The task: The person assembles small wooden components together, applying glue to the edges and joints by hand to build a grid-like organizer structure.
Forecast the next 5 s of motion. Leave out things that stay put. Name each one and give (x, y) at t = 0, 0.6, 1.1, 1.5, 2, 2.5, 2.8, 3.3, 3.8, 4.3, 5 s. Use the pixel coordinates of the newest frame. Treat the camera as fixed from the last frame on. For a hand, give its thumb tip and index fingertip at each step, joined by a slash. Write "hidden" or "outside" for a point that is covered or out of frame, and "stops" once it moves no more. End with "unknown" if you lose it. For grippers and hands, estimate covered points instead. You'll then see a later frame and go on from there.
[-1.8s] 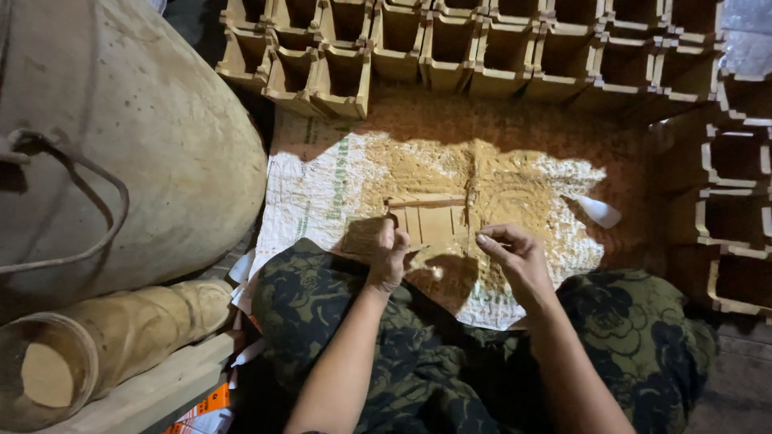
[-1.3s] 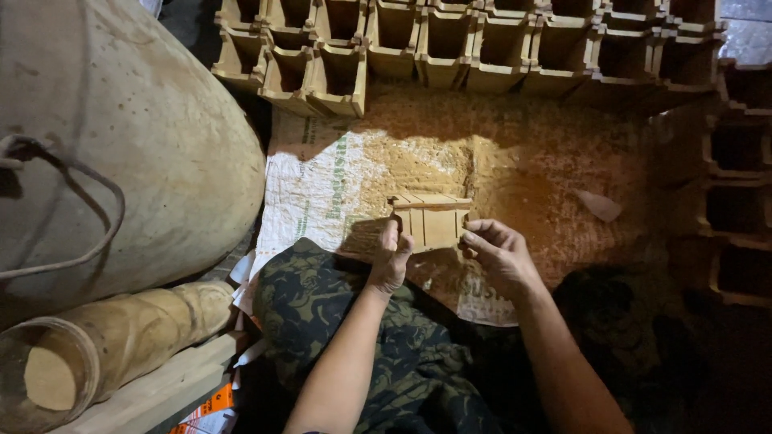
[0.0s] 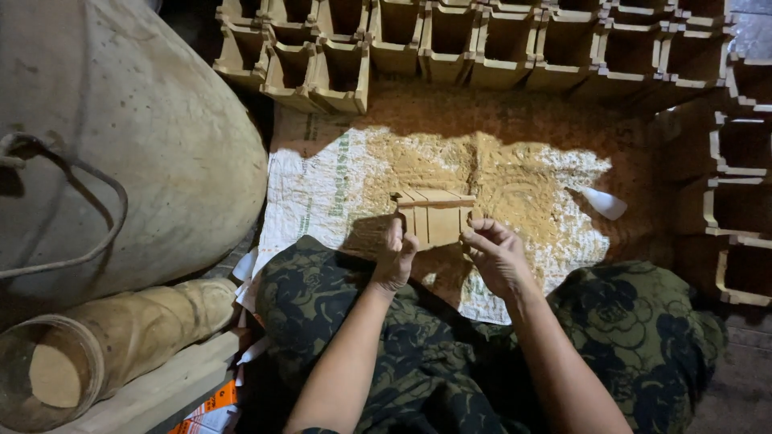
small grooved wooden box: (434, 218) (437, 218) (409, 206) (428, 212) (432, 213) (433, 213) (433, 213) (434, 212) (434, 214) (432, 209) (441, 212)
left hand: (410, 241)/(407, 219) (410, 240)/(405, 212) (383, 227)/(384, 211) (394, 228)/(395, 211) (401, 226)/(410, 210) (408, 227)/(412, 209) (401, 222)/(410, 203) (403, 226)/(415, 218) (403, 218)/(415, 200) (390, 223)/(404, 198) (400, 223)/(409, 204)
right hand: (462, 237)/(472, 227) (459, 240)/(474, 228) (492, 240)/(490, 228) (481, 244)/(476, 240) (457, 227)/(450, 226) (472, 243)/(446, 228) (462, 255)/(434, 233) (480, 246)/(456, 220) (461, 253)/(431, 233) (485, 235)/(482, 236) (484, 236)/(484, 240)

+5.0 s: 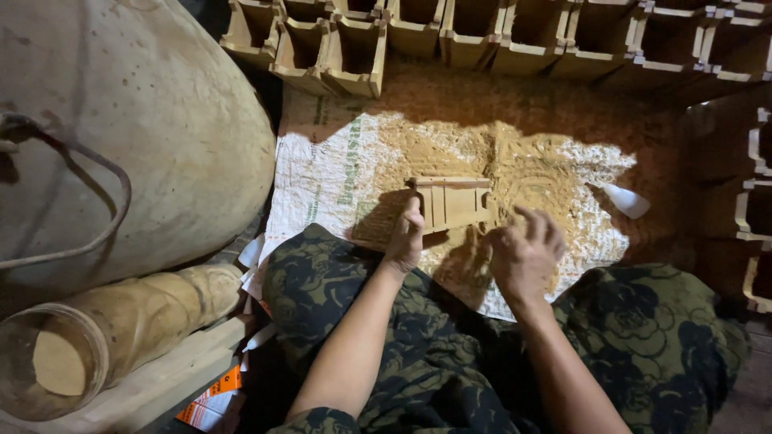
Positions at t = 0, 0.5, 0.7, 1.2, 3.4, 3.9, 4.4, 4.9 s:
left hand: (409, 213)/(418, 193) (412, 208)/(433, 193) (417, 215)/(436, 201) (416, 207)/(422, 175) unknown
right hand: (496, 229)/(497, 233) (438, 234)/(427, 229) (436, 246)/(421, 232) (450, 243)/(434, 224) (467, 195)/(458, 205) (513, 217)/(514, 208) (478, 225)/(482, 218) (434, 229)/(443, 223)

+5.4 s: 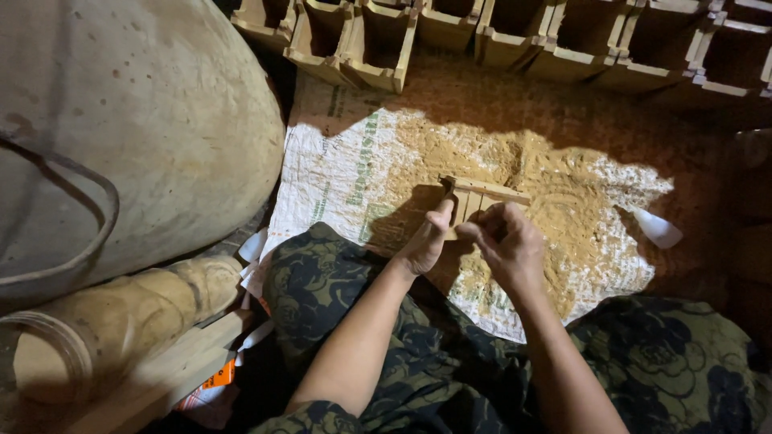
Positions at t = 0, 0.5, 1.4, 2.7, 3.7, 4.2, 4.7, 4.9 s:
left hand: (431, 212)/(453, 192) (437, 211)/(459, 190) (435, 226)/(450, 199) (448, 223)/(455, 195) (457, 223)/(461, 189) (436, 212)/(446, 182) (441, 214)/(452, 193) (440, 222)/(453, 200)
right hand: (463, 231)/(480, 224) (460, 229)/(476, 225) (518, 231)/(526, 229) (512, 236)/(534, 222) (498, 236)/(530, 221) (532, 244)/(545, 229) (508, 266)/(511, 261) (534, 262)/(536, 262)

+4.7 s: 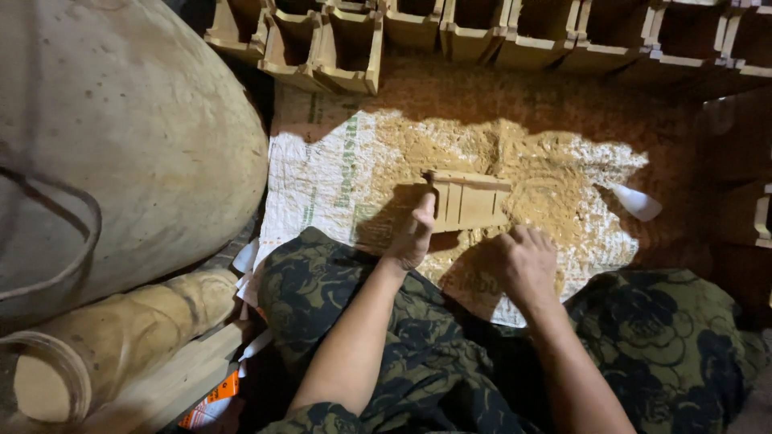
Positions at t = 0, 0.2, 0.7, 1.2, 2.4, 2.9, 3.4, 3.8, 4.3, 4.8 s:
small grooved wooden box: (468, 201) (472, 205) (479, 211) (480, 210) (479, 211) (475, 212) (477, 207) (476, 210) stops
left hand: (425, 208)/(436, 188) (425, 216)/(438, 195) (426, 218)/(445, 200) (438, 221)/(452, 199) (439, 219)/(454, 200) (439, 214)/(448, 194) (433, 213)/(441, 193) (439, 213)/(444, 195) (452, 220)/(461, 205) (446, 214)/(450, 198)
right hand: (499, 254)/(501, 250) (522, 248)/(524, 247) (493, 240)/(494, 238) (468, 238)/(483, 233) (479, 223)/(490, 218) (519, 246)/(523, 250) (511, 267)/(511, 252) (480, 243)/(472, 245) (474, 260)/(456, 240) (485, 256)/(467, 243)

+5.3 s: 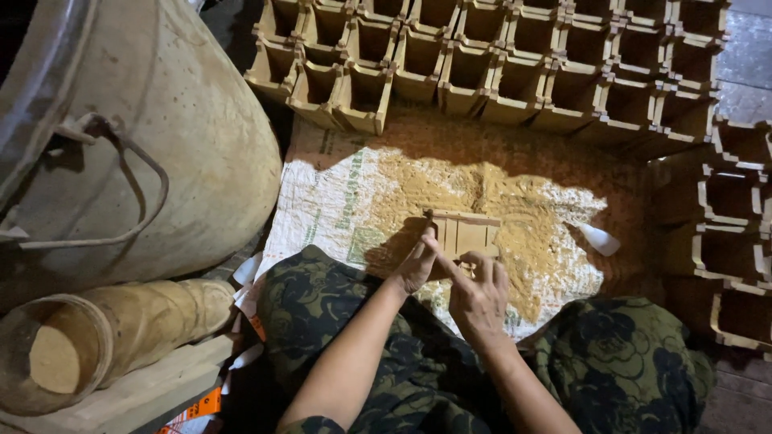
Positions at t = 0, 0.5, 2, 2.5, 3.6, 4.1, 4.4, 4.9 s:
left hand: (433, 226)/(438, 212) (425, 234)/(431, 224) (422, 233)/(432, 220) (434, 224)/(445, 213) (424, 242)/(427, 229) (427, 227)/(434, 217) (394, 235)/(423, 230) (435, 233)/(434, 226)
right hand: (462, 275)/(439, 260) (504, 254)/(507, 245) (460, 272)/(445, 260) (447, 249)/(459, 211) unknown

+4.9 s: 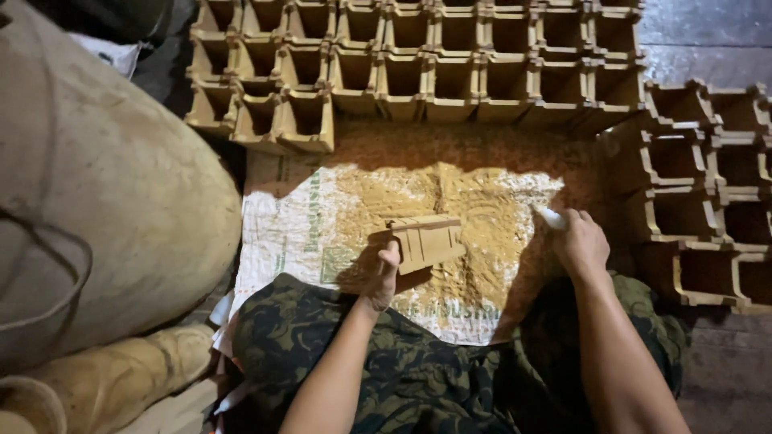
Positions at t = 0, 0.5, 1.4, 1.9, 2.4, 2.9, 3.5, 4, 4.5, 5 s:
small white glue bottle: (556, 221) (454, 287) (423, 297) (422, 297) (420, 297) (419, 298) (423, 296) (428, 296) (436, 293) (444, 291)
left hand: (398, 240)/(400, 233) (381, 245)/(402, 232) (383, 241)/(395, 260) (378, 246)/(398, 234) (381, 244)/(395, 233) (378, 244)/(397, 234) (380, 244)/(398, 234) (382, 242)/(411, 244) (382, 243)/(406, 246) (377, 245)/(397, 228)
right hand: (557, 237)/(561, 217) (449, 298)/(459, 278) (422, 297)/(425, 288) (421, 294)/(424, 287) (420, 295)/(422, 287) (420, 294)/(422, 288) (424, 294)/(426, 286) (431, 292)/(432, 288) (435, 289)/(441, 288) (441, 287)/(450, 286)

